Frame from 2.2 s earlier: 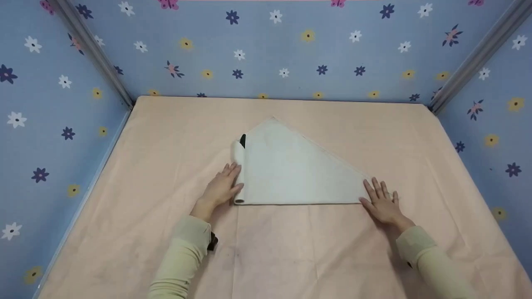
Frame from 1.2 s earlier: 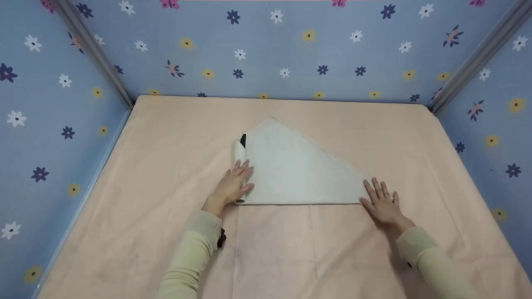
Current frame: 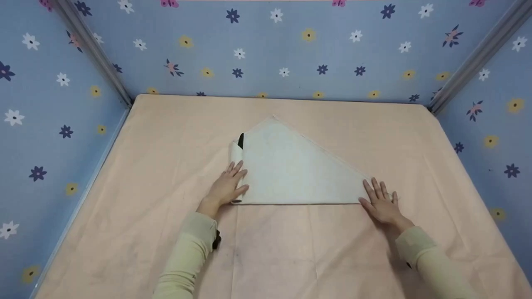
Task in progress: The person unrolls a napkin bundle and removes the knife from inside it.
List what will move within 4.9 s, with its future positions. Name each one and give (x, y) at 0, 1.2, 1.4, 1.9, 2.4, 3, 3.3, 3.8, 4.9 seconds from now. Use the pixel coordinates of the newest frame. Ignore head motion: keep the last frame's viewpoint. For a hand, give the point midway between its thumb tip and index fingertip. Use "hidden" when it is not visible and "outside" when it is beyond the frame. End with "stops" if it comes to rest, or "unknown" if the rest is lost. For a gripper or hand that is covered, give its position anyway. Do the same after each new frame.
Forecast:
left hand: (242, 174) (237, 174) (236, 174) (233, 174) (230, 173) (225, 174) unknown

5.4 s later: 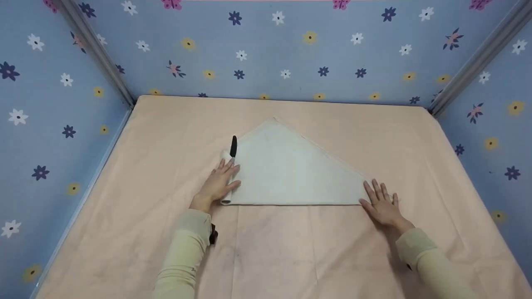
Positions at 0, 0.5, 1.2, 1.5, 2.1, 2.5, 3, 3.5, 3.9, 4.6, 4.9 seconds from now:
black knife: (234, 148) (233, 148) (233, 149) (232, 148) (228, 148) (225, 149) (221, 149) stops
left hand: (234, 169) (233, 171) (230, 172) (229, 172) (226, 171) (223, 171) (219, 171) unknown

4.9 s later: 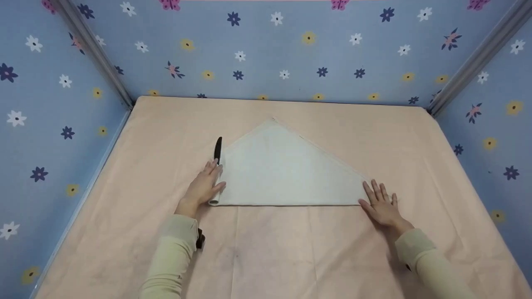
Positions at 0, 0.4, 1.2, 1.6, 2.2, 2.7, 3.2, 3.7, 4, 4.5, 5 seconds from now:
black knife: (218, 152) (217, 152) (216, 152) (215, 153) (214, 152) (212, 152) (210, 153) stops
left hand: (218, 170) (219, 172) (216, 173) (214, 173) (211, 173) (208, 172) (204, 172) (198, 173) (197, 173) (198, 172) (204, 172)

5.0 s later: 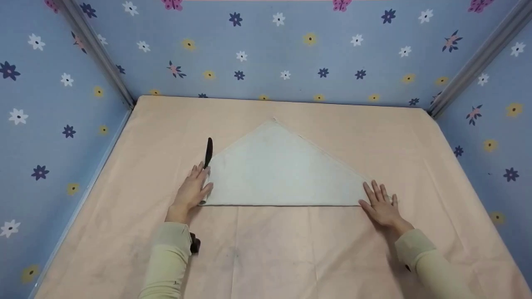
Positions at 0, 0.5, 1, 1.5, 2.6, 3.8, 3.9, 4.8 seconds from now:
black knife: (209, 155) (208, 155) (207, 156) (205, 156) (199, 155) stops
left hand: (205, 171) (206, 173) (204, 173) (200, 174) (193, 173) stops

